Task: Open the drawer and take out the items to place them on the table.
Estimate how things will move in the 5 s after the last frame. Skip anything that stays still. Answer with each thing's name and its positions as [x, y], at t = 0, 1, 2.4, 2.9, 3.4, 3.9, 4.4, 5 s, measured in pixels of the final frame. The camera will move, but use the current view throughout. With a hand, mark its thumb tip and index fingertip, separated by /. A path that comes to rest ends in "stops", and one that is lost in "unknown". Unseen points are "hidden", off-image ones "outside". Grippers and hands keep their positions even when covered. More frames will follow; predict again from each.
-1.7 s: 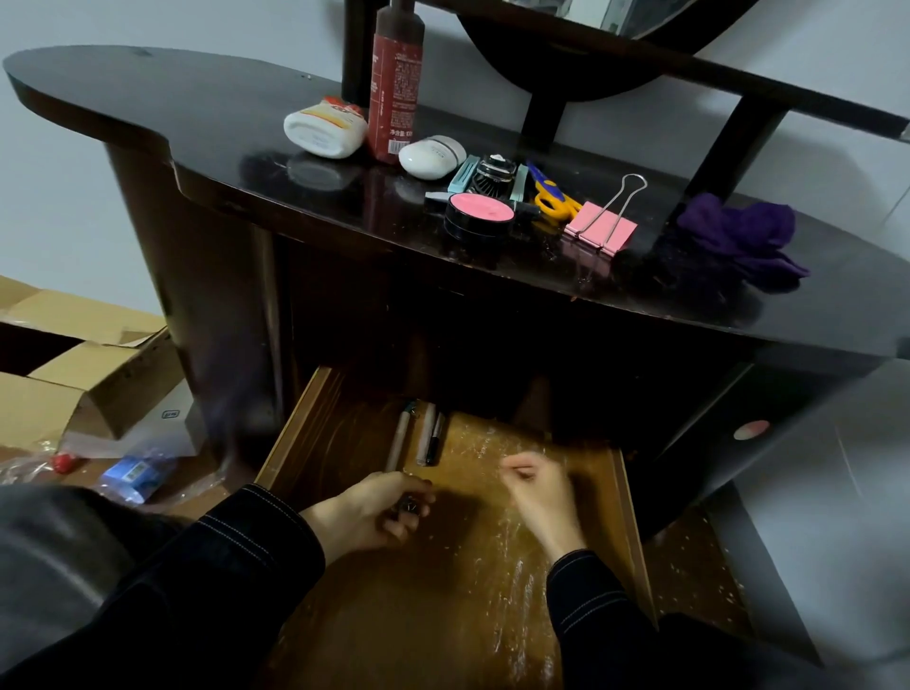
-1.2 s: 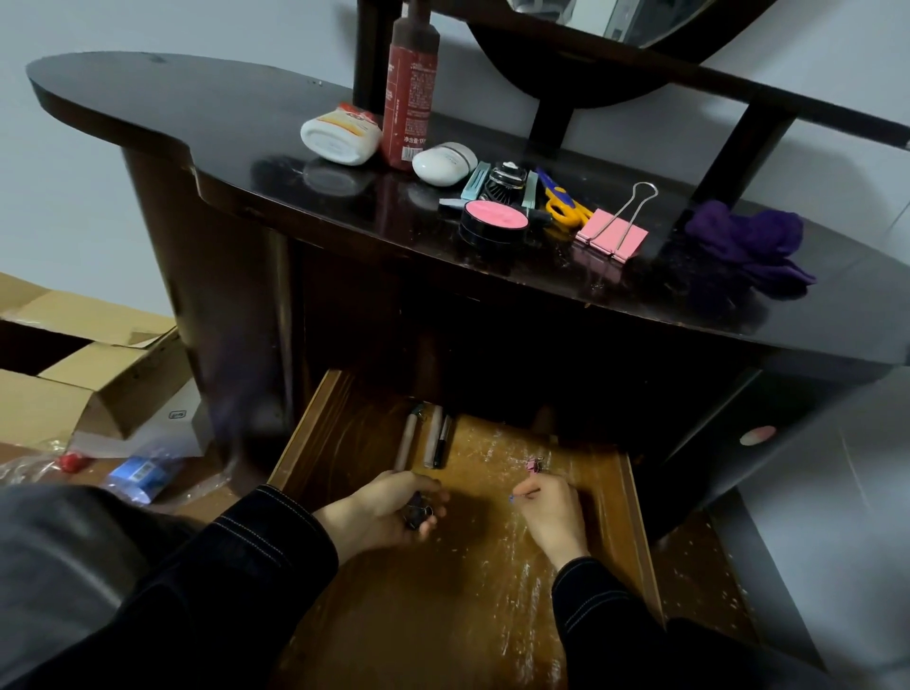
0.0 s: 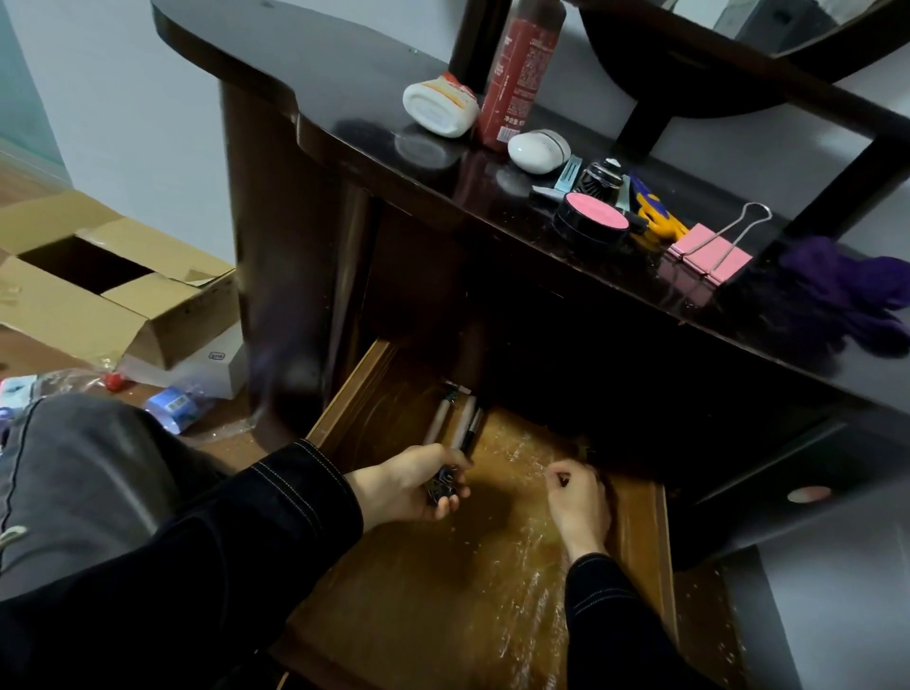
right hand: [553, 473]/[550, 466] [537, 457]/[531, 444] [542, 476]/[553, 454] [559, 456]/[564, 452] [553, 467]/[549, 454] [469, 482]/[452, 470] [466, 453]/[462, 440] [437, 483]/[431, 476]

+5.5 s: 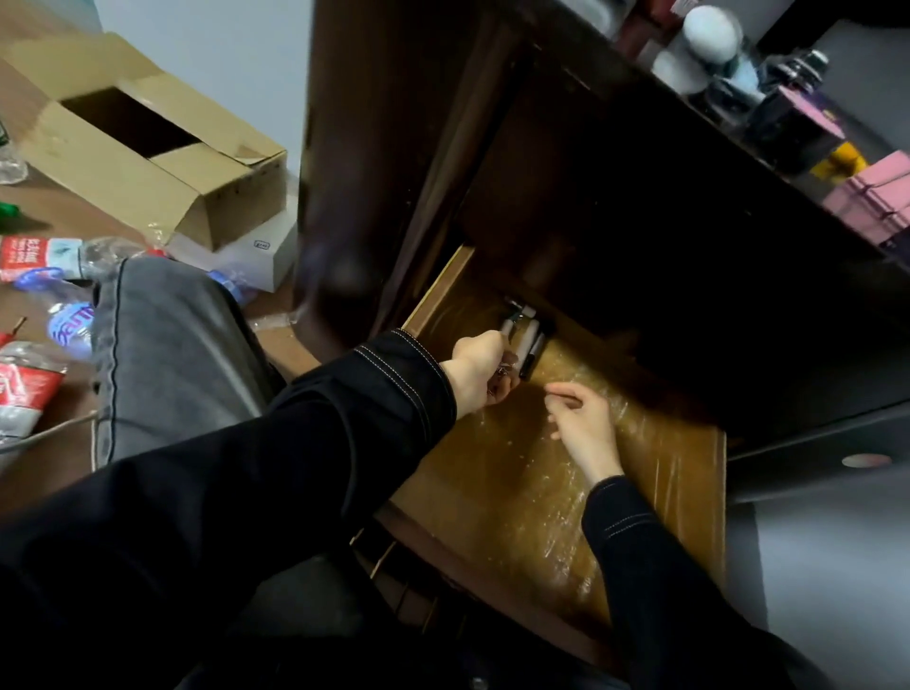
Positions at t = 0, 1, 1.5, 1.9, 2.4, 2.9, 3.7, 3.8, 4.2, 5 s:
bunch of small colored binder clips: [505, 370] [496, 362] [587, 200] hidden hidden hidden outside [638, 6] [649, 1] [649, 9]
small teal binder clip: hidden [542, 356] [805, 161] [705, 30] [697, 36] [689, 42] hidden hidden hidden [688, 47]
left hand: [503, 356]/[513, 361] [499, 338]/[510, 348] [679, 88]/[660, 172] outside outside outside [628, 18]/outside [603, 18]/outside [626, 6]/outside [517, 361]/[523, 356]
right hand: [552, 398]/[544, 384] [557, 363]/[551, 350] [819, 185]/[855, 152] outside outside [731, 18]/[713, 22] [733, 6]/outside [740, 8]/outside outside [609, 385]/[597, 380]

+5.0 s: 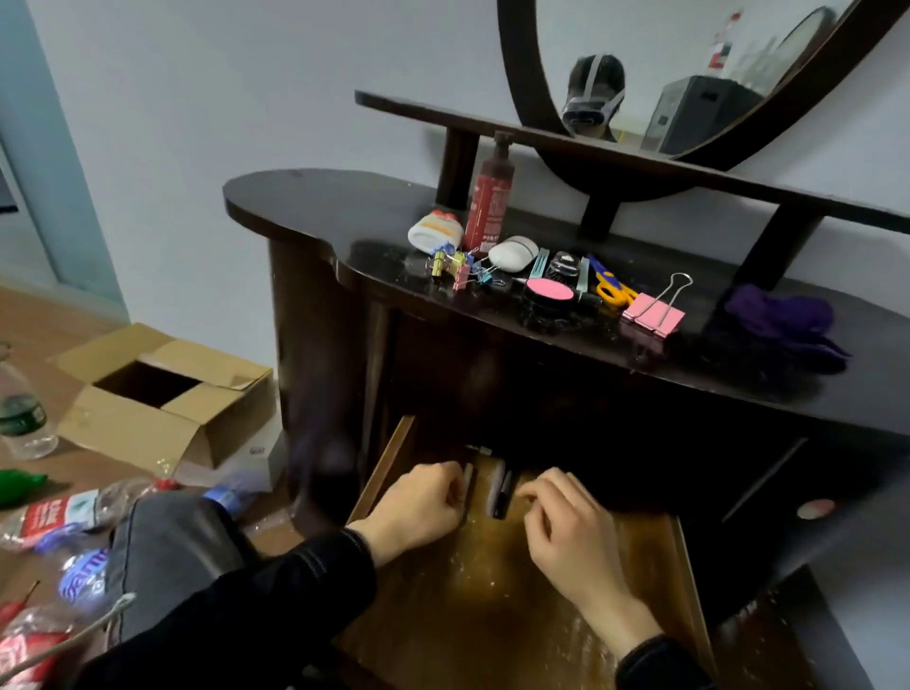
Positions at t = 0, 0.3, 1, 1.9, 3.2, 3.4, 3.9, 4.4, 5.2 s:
slim beige cosmetic tube: [466, 481] [469, 469] [459, 472] [630, 226] [659, 289] [657, 294] stops
slim beige cosmetic tube: [495, 487] [495, 487] [492, 469] [776, 302] [756, 260] [719, 270] [673, 300] stops
left hand: [456, 502]/[463, 495] [471, 499]/[461, 468] [456, 491]/[449, 475] [636, 253]/[639, 203] [677, 257]/[696, 232] [642, 270]/[664, 263] [639, 276]/[655, 274] [634, 282]/[655, 276] [460, 506]/[470, 506]
right hand: [534, 501]/[522, 500] [512, 492]/[509, 491] [486, 482]/[498, 503] [777, 317]/[775, 346] [759, 244]/[729, 254] [713, 276]/[703, 297] [702, 292]/[685, 293] [718, 307]/[716, 294] [514, 491]/[526, 513]

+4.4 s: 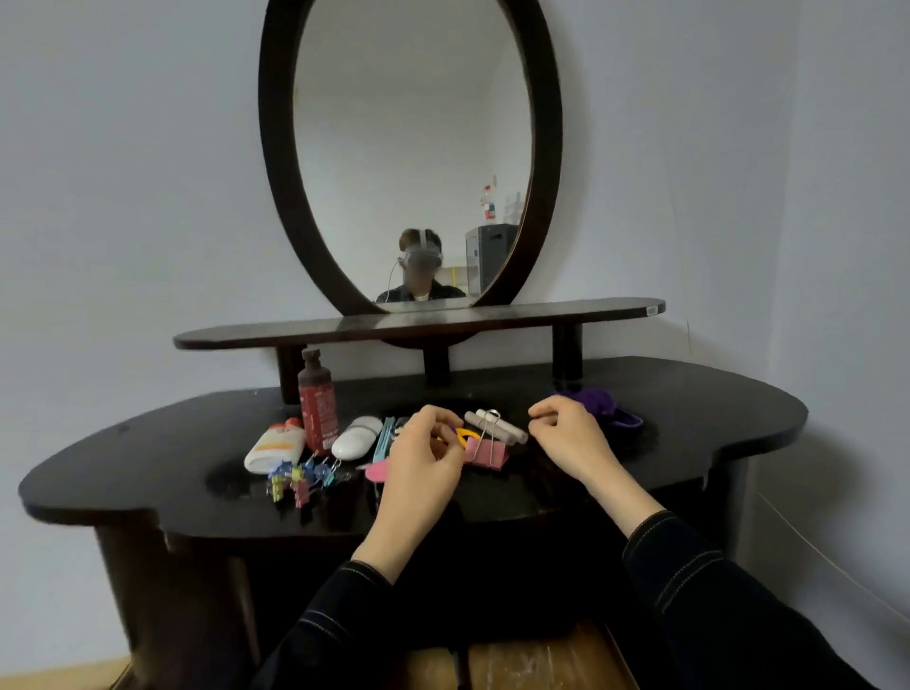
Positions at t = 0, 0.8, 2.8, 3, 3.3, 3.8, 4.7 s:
black and silver makeup brush: [462, 669] outside hidden outside outside outside [457, 457]
small clear bottle with white cap: hidden [391, 652] [392, 657] [394, 656] [399, 678] outside [528, 452]
left hand: [450, 439]/[461, 430] outside unknown
right hand: [532, 422]/[527, 411] [452, 680]/outside [399, 649]/[407, 641] [398, 653]/[408, 647] [402, 681]/[413, 682] outside [522, 449]/[545, 458]

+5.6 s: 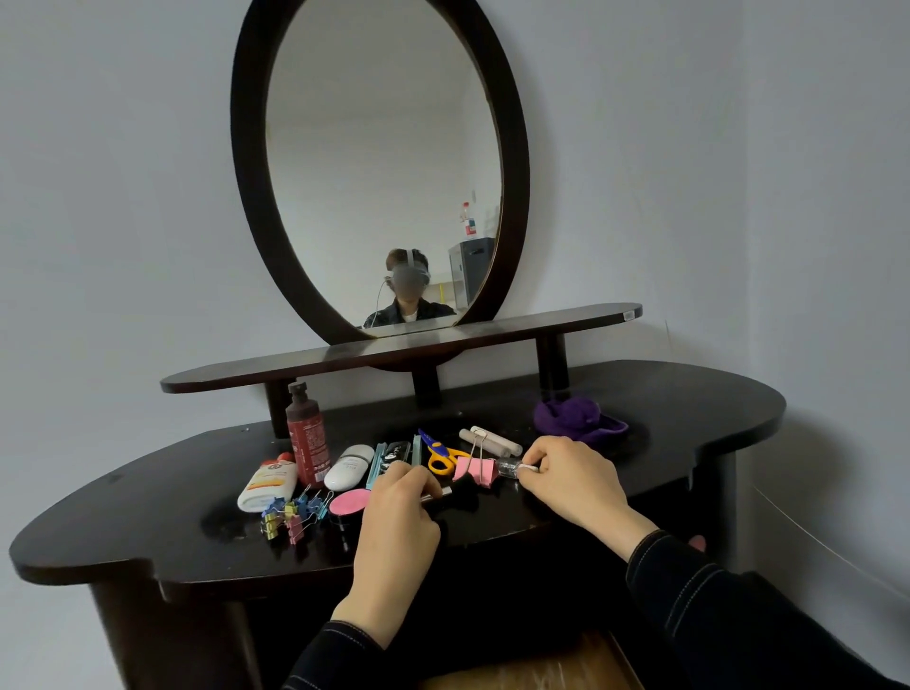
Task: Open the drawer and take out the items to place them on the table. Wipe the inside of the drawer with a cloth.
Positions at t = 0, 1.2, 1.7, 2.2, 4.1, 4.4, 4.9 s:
black and silver makeup brush: [431, 495] [415, 506] stops
purple cloth: [574, 418] [587, 418] [549, 638] outside outside outside outside
left hand: [404, 512]/[438, 500] [472, 514]/[491, 512] [519, 597]/[538, 601] outside outside stops
right hand: [522, 468]/[527, 471] [581, 388]/[584, 372] [533, 639]/[527, 574] outside outside outside outside

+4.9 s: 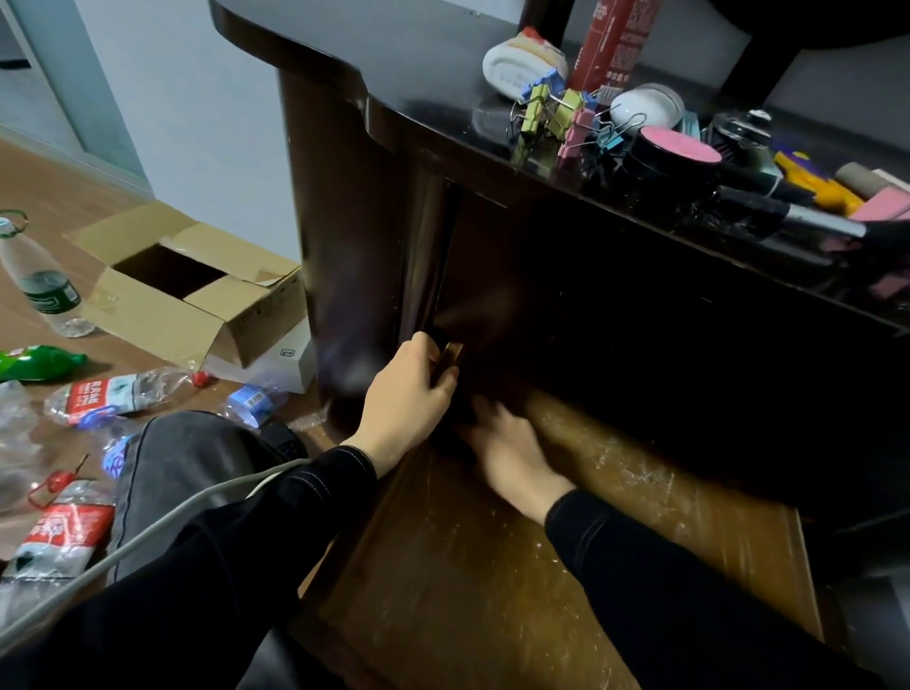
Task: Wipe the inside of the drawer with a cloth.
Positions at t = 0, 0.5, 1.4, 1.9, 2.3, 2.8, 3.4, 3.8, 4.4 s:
purple cloth: [464, 424] [488, 433] [497, 439] [484, 429] [451, 436] [462, 413] [446, 456] [455, 447] [448, 502]
right hand: [468, 429]/[457, 403] [515, 447]/[484, 416] [520, 464]/[508, 436] [510, 437]/[486, 408] [478, 451]/[447, 423] [467, 417]/[458, 392] [456, 461]/[444, 429] [472, 455]/[452, 421] [480, 529]/[434, 480]

